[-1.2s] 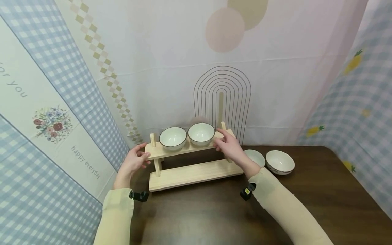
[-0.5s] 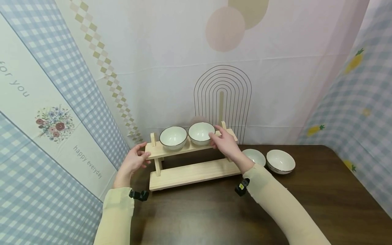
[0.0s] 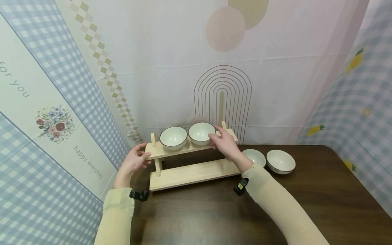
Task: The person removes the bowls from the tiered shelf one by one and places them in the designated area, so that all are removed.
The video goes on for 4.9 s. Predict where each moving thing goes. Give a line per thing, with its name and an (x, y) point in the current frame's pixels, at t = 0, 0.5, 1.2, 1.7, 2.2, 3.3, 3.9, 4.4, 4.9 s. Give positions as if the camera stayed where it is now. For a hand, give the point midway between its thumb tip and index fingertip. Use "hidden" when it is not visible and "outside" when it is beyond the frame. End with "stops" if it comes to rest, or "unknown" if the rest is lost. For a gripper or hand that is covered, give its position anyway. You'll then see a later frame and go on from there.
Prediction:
white bowl with dark rim: (202, 134) (202, 134) (204, 134) (204, 136) (205, 136) (212, 144) (227, 147) (242, 149) (256, 153)
right hand: (213, 129) (213, 129) (215, 131) (216, 134) (218, 136) (224, 145) (239, 148) (254, 150) (268, 155)

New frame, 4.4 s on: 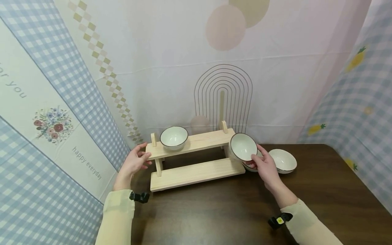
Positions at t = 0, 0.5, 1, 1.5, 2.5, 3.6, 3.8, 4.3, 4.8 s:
white bowl with dark rim: (243, 148) (257, 151) (265, 155) (271, 156) (295, 151) (312, 159) (315, 160) (315, 162) (314, 163)
right hand: (255, 149) (269, 154) (277, 158) (283, 158) (305, 154) (325, 163) (330, 165) (331, 167) (333, 168)

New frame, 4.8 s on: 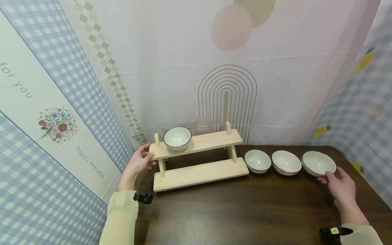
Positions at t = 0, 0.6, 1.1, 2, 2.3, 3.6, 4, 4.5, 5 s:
white bowl with dark rim: (318, 164) (318, 166) (316, 166) (317, 176) (316, 170) stops
right hand: (336, 169) (335, 171) (334, 170) (336, 177) (342, 177) (219, 148) (201, 141) (191, 136) (189, 134)

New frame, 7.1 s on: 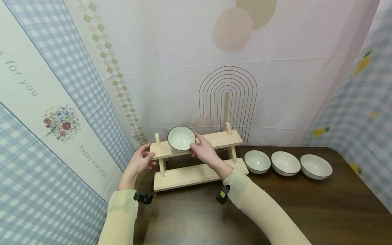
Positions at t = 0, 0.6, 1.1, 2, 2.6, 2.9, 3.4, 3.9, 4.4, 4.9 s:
white bowl with dark rim: (181, 139) (184, 140) (186, 142) (198, 154) (228, 160) (246, 157) (282, 150) (296, 149) (313, 152) (330, 155)
right hand: (194, 139) (196, 140) (198, 142) (210, 151) (240, 155) (257, 153) (294, 150) (310, 150) (328, 153) (349, 156)

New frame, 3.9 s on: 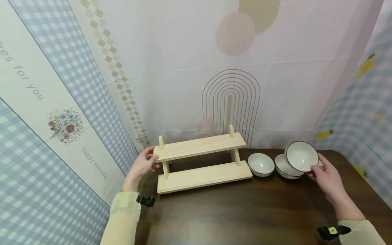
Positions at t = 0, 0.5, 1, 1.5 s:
white bowl with dark rim: (301, 157) (320, 161) (338, 164) hidden
right hand: (317, 158) (336, 163) (358, 167) unknown

